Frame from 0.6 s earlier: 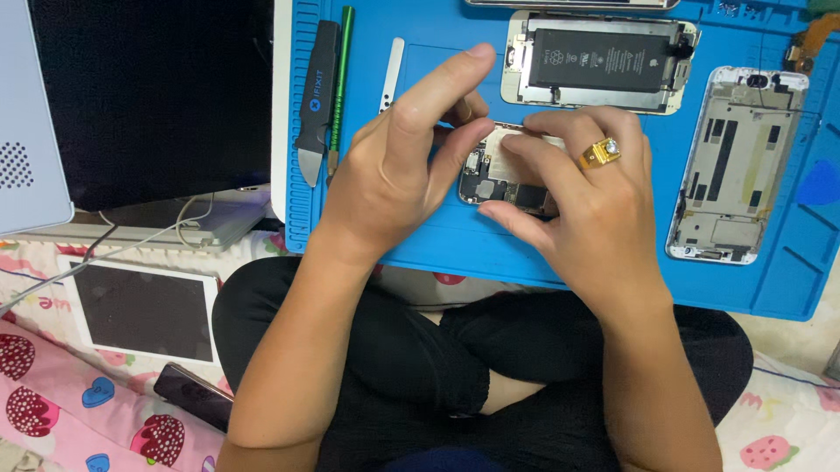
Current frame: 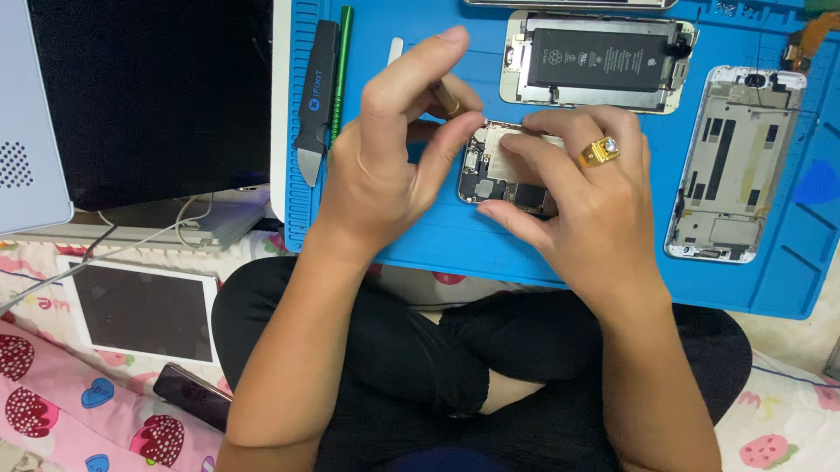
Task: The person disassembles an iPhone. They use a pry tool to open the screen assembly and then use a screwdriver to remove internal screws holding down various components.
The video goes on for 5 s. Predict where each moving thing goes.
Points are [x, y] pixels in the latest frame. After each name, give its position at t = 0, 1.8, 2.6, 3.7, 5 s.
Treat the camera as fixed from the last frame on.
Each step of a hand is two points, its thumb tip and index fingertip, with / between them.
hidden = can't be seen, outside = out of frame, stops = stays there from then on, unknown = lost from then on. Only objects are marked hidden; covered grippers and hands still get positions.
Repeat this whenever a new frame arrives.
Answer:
gold precision screwdriver: [445, 97] [195, 34] [444, 112] hidden hidden
left hand: [475, 120]/[449, 50] [253, 50]/[166, 8] [475, 126]/[455, 61] [498, 150]/[527, 114] [501, 134]/[525, 83]

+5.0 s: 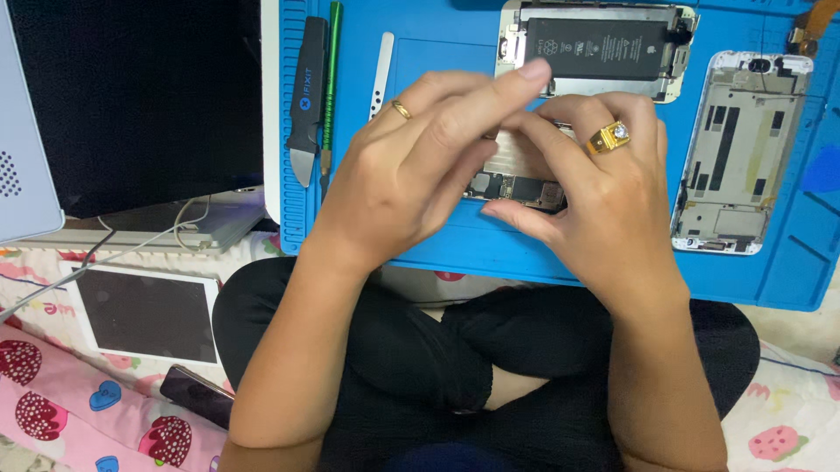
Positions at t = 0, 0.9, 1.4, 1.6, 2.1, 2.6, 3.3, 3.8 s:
gold precision screwdriver: hidden [484, 136] [484, 143] [445, 117] [326, 35] [454, 111] outside hidden
left hand: [498, 131]/[521, 78] [494, 133]/[518, 80] [497, 137]/[519, 84] [489, 131]/[491, 70] [379, 49]/[344, 15] [480, 127]/[470, 92] outside outside
right hand: [473, 206]/[514, 112] [498, 200]/[527, 189] [494, 199]/[514, 193] [494, 200]/[514, 189] [495, 205]/[519, 190] [495, 202]/[519, 199] [496, 202]/[513, 207] [501, 204]/[512, 210]

